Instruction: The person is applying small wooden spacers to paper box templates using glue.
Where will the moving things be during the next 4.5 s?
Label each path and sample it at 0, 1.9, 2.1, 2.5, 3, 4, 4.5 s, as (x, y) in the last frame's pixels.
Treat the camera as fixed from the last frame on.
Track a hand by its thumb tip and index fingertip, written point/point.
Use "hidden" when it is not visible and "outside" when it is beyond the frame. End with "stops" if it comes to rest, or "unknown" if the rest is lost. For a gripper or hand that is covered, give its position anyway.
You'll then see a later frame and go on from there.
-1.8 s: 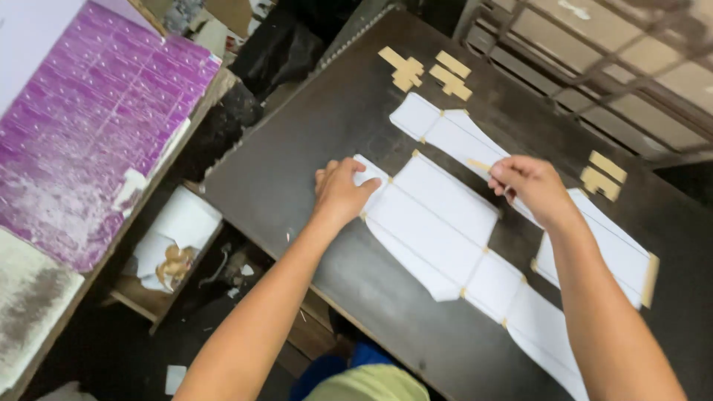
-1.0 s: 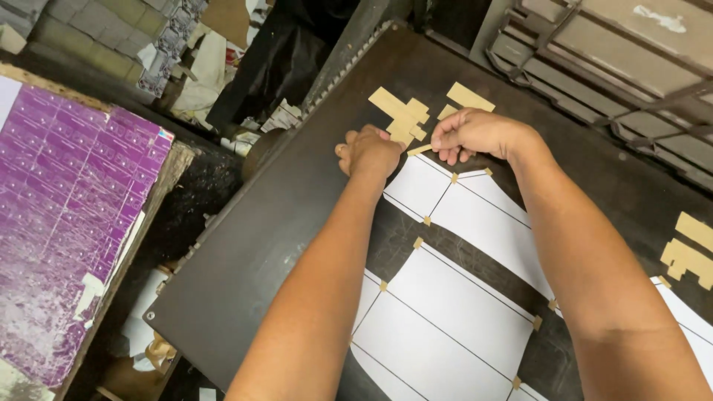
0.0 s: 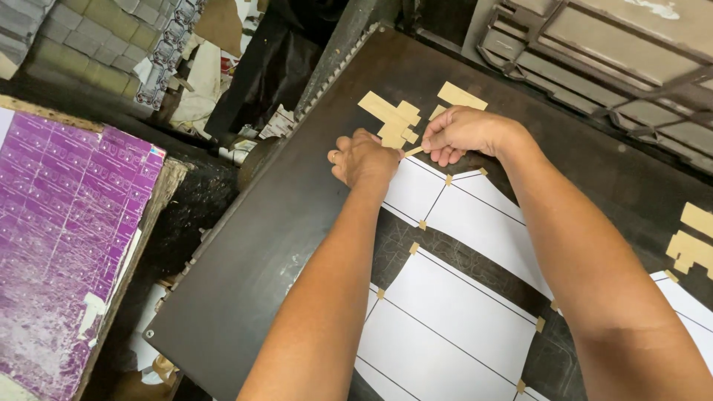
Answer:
thin tan strip: (413, 151) outside outside outside outside (376, 370) (360, 273)
right hand: (427, 145)/(426, 150) outside outside outside outside outside/(372, 398) (365, 293)/(357, 295)

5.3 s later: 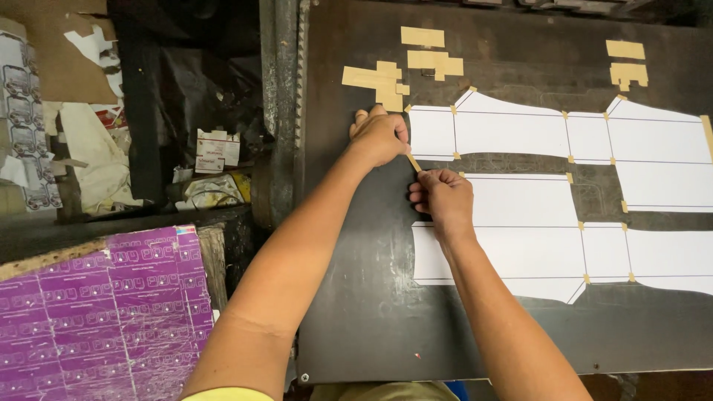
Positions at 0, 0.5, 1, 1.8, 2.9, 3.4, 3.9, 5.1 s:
thin tan strip: (414, 164) (416, 165) (411, 170) (587, 306) outside outside outside (381, 134)
left hand: (409, 154)/(402, 145) (411, 158)/(406, 149) (407, 161)/(406, 149) (404, 155)/(392, 142) outside outside outside (367, 153)/(351, 155)
right hand: (423, 172)/(417, 180) (423, 172)/(418, 181) (411, 181)/(411, 185) (598, 334)/(589, 328) outside outside outside (390, 113)/(393, 119)

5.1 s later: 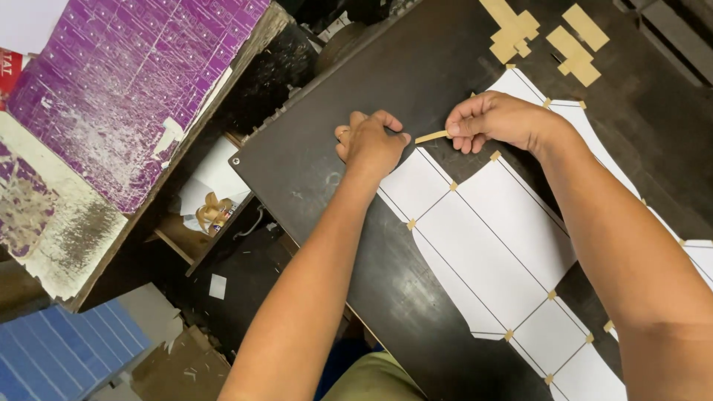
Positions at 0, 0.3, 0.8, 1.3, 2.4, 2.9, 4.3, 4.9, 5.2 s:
thin tan strip: (431, 137) (428, 142) (425, 142) (424, 143) (446, 134) (433, 162) (385, 168) (382, 170) (381, 173)
left hand: (408, 139)/(398, 130) (407, 142)/(397, 131) (408, 146)/(395, 133) (407, 148)/(393, 133) (408, 145)/(397, 130) (408, 130)/(386, 122) (372, 177)/(355, 169) stops
right hand: (452, 128)/(451, 136) (448, 132)/(447, 140) (446, 133)/(443, 141) (446, 133)/(441, 141) (467, 139)/(462, 142) (450, 161)/(448, 168) (393, 160)/(401, 165) (389, 162)/(400, 167) (402, 166)/(407, 165)

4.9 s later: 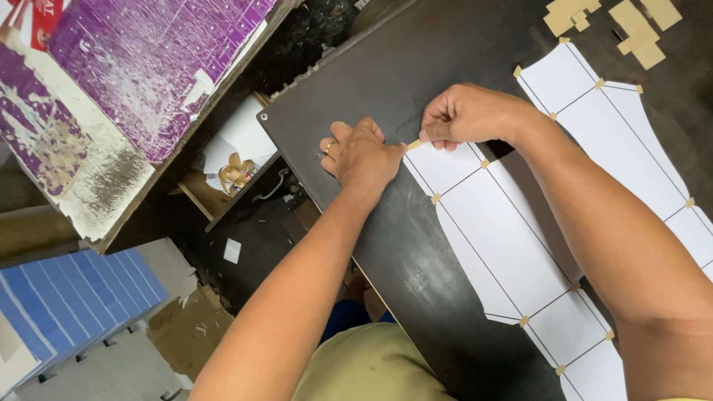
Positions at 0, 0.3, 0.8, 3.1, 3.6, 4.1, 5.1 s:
thin tan strip: (413, 145) (413, 147) (622, 320) hidden outside outside outside
left hand: (401, 151)/(381, 141) (400, 151)/(383, 140) (408, 152)/(383, 142) outside outside (578, 388)/(589, 374) outside
right hand: (422, 137)/(433, 142) (437, 141)/(442, 141) (629, 348)/(626, 328) unknown

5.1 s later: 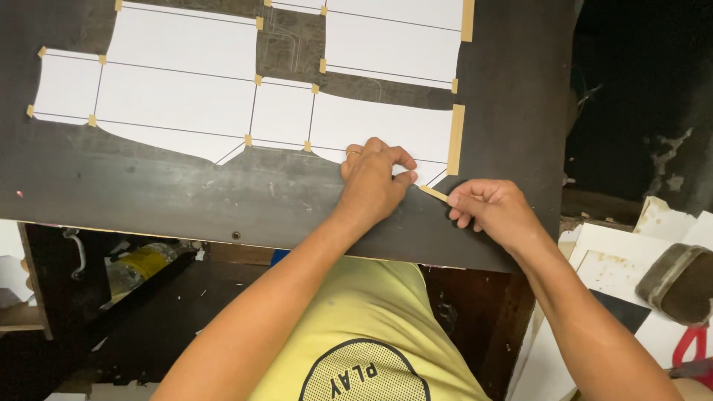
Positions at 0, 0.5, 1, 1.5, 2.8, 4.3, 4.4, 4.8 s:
thin tan strip: (435, 194) (429, 196) (427, 195) (429, 197) (516, 205) hidden hidden (280, 220)
left hand: (414, 178)/(412, 170) (414, 184)/(410, 177) (415, 186)/(408, 176) (419, 188)/(409, 175) (427, 194)/(409, 177) (651, 269)/(649, 225) (564, 257)/(558, 212) (183, 194)/(181, 182)
right hand: (453, 200)/(449, 206) (448, 199)/(444, 207) (445, 199)/(443, 207) (444, 199)/(442, 207) (523, 228)/(517, 226) unknown

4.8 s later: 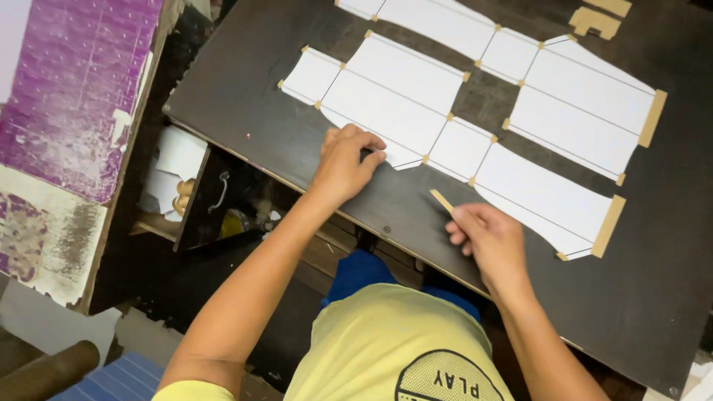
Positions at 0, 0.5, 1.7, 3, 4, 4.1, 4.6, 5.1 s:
thin tan strip: (442, 202) (403, 168) (403, 168) (475, 229) (492, 239) (495, 239) (418, 205) hidden
left hand: (381, 156)/(381, 148) (393, 154)/(392, 155) (401, 162)/(392, 157) (409, 198)/(408, 162) (411, 196)/(408, 164) (404, 192)/(405, 164) (410, 218)/(416, 210) (365, 205)/(368, 197)
right hand: (457, 214)/(451, 215) (416, 174)/(414, 182) (412, 172)/(411, 180) (486, 240)/(488, 235) (500, 252)/(501, 245) (506, 252)/(506, 244) (428, 221)/(426, 211) (367, 214)/(363, 209)

